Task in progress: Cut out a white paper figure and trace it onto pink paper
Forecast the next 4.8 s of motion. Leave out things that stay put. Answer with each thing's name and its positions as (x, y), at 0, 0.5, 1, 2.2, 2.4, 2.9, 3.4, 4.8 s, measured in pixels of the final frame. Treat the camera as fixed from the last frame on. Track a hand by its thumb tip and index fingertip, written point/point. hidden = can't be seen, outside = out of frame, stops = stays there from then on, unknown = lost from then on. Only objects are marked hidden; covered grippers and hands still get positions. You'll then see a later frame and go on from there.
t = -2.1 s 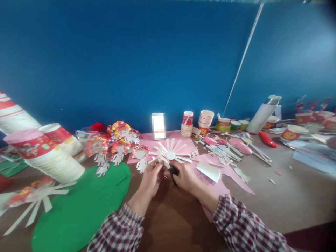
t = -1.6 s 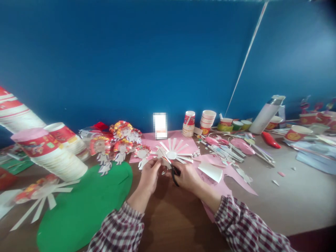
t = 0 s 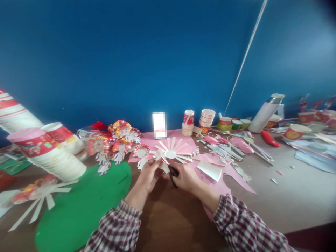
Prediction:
black-handled scissors: (169, 167) (169, 166) (169, 166) (170, 167) (170, 167) (170, 167) (170, 167) (180, 156)
right hand: (167, 176)/(172, 174) (172, 174)/(171, 174) (172, 174)/(172, 174) (171, 172)/(171, 174) (171, 172)/(171, 174) (170, 172)/(169, 173) (171, 173)/(171, 175) (172, 160)/(173, 158)

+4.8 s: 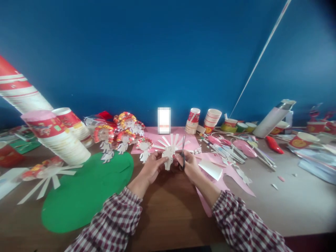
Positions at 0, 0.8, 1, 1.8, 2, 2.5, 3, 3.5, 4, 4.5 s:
black-handled scissors: (183, 152) (184, 151) (185, 152) (177, 154) (175, 155) (171, 159) stops
white paper figure cutout: (169, 157) (170, 156) (170, 156) (165, 156) (162, 154) (160, 152) (160, 152) (163, 153) stops
left hand: (170, 157)/(168, 153) (169, 155)/(169, 153) (170, 156)/(170, 153) (167, 155)/(166, 153) (164, 152)/(162, 151) (162, 151)/(159, 150) (161, 151)/(159, 150) (164, 153)/(161, 151) (166, 154)/(163, 153) (166, 154)/(163, 154)
right hand: (175, 155)/(176, 154) (176, 158)/(176, 152) (176, 157)/(177, 151) (171, 160)/(175, 158) (170, 162)/(171, 159) (169, 165)/(167, 165) (167, 168)/(165, 167) (168, 168)/(167, 166) (169, 168)/(167, 167) (169, 167)/(170, 169)

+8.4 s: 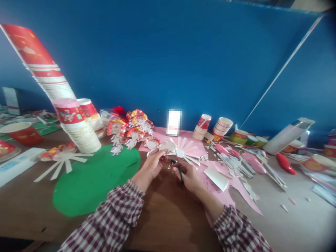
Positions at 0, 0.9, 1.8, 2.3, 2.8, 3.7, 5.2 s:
left hand: (168, 150)/(165, 150) (174, 157)/(173, 155) (174, 157)/(173, 156) (174, 157)/(173, 155) (174, 157)/(172, 155) (172, 155)/(170, 155) (172, 154)/(170, 154)

